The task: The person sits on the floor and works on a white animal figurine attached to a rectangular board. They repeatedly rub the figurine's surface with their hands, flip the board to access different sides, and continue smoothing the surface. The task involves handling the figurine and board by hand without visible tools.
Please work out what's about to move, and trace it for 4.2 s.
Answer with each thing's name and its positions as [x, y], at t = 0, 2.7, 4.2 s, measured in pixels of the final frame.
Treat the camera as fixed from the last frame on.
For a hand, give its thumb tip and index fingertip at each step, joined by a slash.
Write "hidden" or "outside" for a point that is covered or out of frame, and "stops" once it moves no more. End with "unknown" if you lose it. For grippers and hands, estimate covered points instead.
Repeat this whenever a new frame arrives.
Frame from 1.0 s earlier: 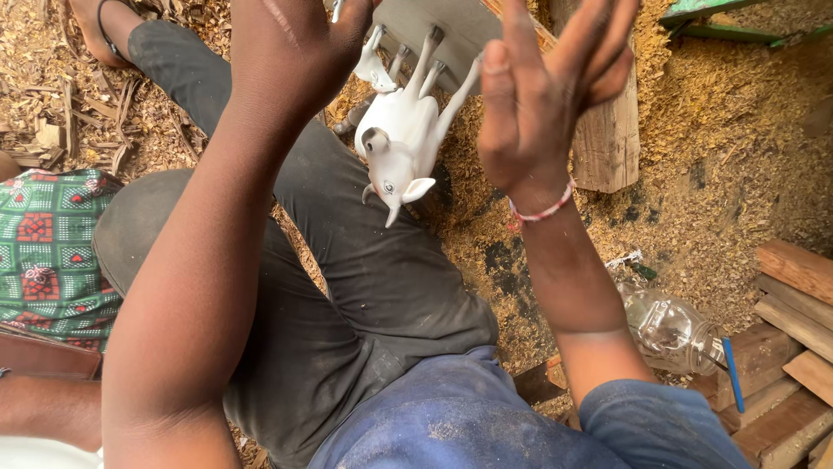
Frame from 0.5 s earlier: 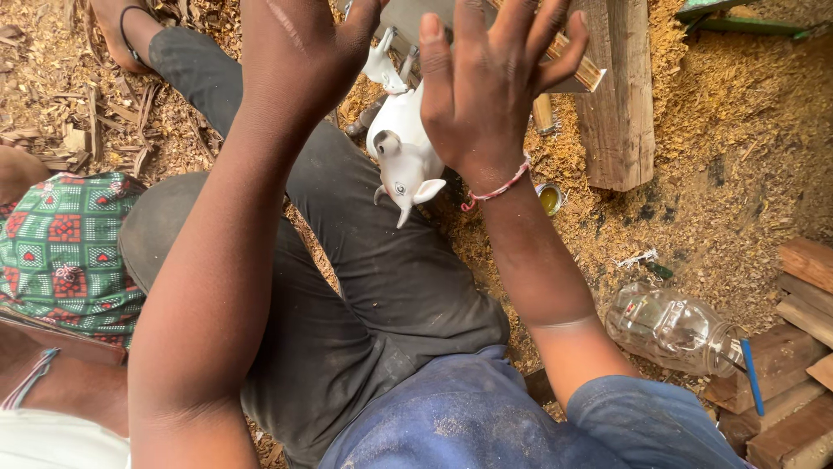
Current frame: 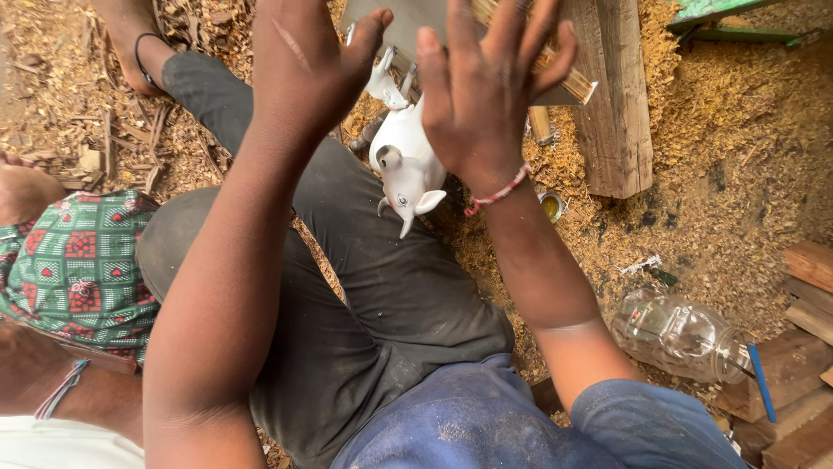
white cow figurines on grey board: [409, 91] [415, 105] [448, 94]
left hand: [374, 21]/outside [331, 2]/outside [336, 30]/outside
right hand: [428, 32]/outside outside [572, 190]/[620, 153]

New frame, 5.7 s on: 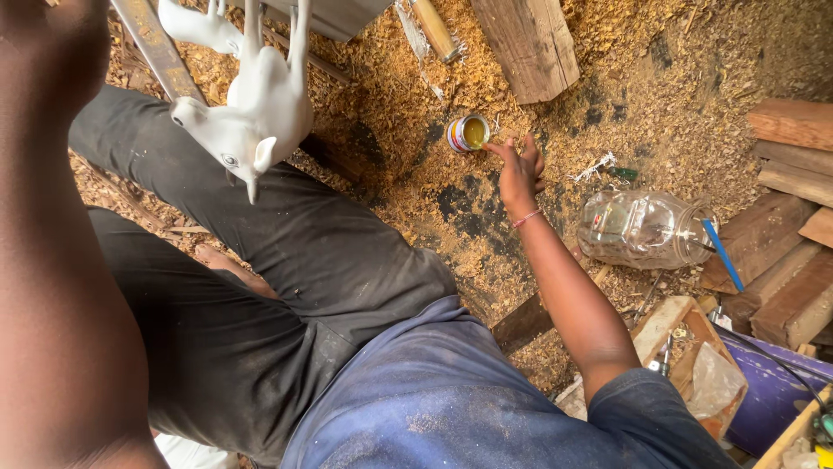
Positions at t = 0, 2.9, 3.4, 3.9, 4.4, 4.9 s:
white cow figurines on grey board: [271, 46] hidden hidden [257, 48] [217, 48] [242, 42]
right hand: [512, 141]/[489, 148] [264, 2]/outside [376, 45]/outside [302, 24]/outside outside outside

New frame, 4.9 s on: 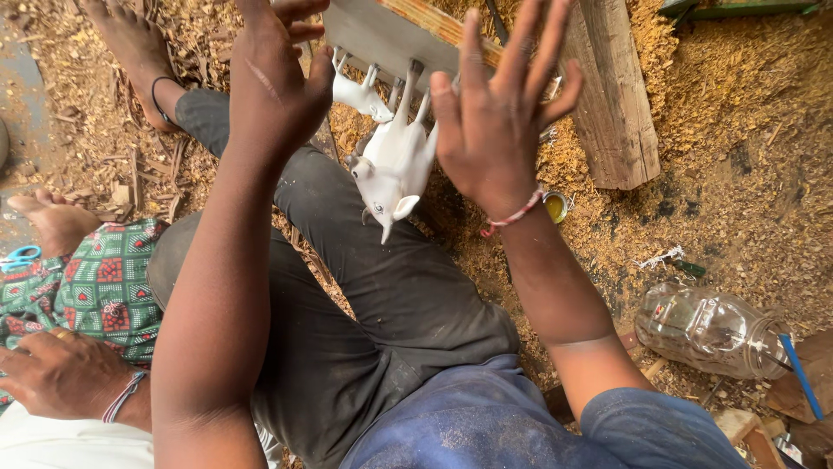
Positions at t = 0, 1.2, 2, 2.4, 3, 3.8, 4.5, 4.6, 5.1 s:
white cow figurines on grey board: [410, 98] [417, 118] [419, 127] [416, 129] [417, 127] [411, 120] [405, 100] stops
left hand: [322, 48]/outside [337, 64]/outside [340, 64]/outside [354, 68]/outside [358, 78]/[335, 7] [339, 88]/outside [338, 89]/outside [340, 88]/outside [337, 88]/outside
right hand: [445, 69]/[472, 11] [357, 64]/outside [331, 60]/outside [322, 59]/outside [316, 58]/outside [356, 68]/[354, 15] [386, 13]/outside [385, 8]/outside [407, 13]/outside

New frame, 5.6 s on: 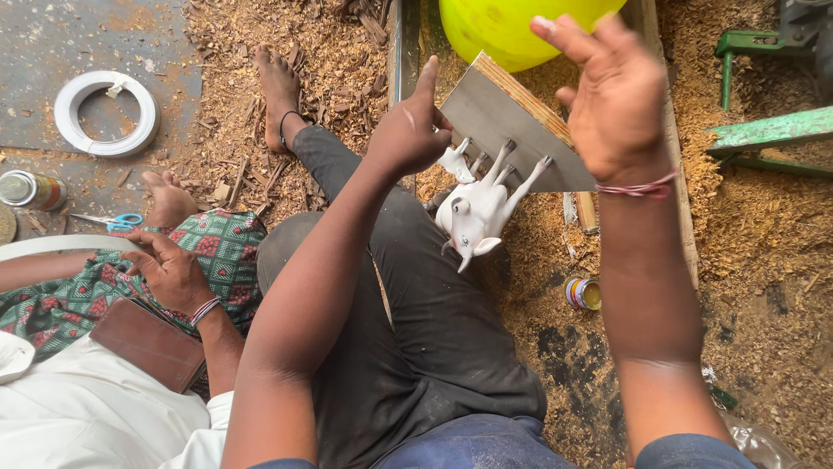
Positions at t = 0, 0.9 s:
right hand: [612, 26]/[543, 22] [640, 31]/[514, 66]

